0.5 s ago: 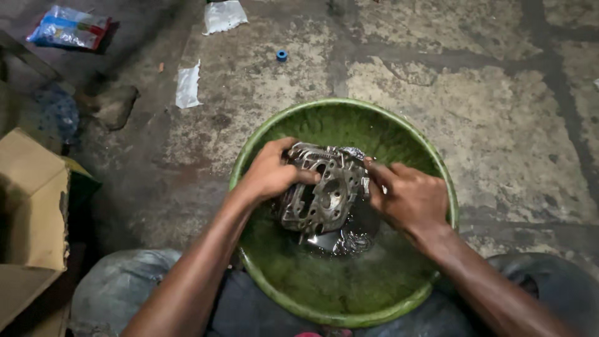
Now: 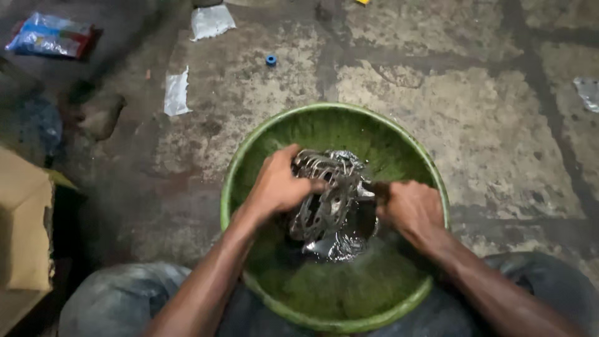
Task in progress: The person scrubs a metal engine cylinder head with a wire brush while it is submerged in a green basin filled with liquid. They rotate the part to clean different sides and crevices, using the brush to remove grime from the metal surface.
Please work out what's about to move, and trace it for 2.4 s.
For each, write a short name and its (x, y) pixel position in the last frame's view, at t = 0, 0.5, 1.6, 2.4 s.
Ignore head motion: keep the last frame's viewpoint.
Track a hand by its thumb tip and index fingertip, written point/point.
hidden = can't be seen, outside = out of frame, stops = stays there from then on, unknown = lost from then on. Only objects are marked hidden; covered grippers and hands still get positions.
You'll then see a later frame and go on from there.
metal engine cylinder head: (323, 195) (333, 208) stops
small dark wire brush: (373, 188) (401, 189) (386, 213) (378, 207)
left hand: (322, 188)/(304, 154) (359, 190)/(354, 172) (364, 192)/(350, 169) (359, 192)/(347, 173)
right hand: (384, 197)/(382, 188) (419, 210)/(403, 181) (399, 234)/(401, 229) (389, 233)/(392, 227)

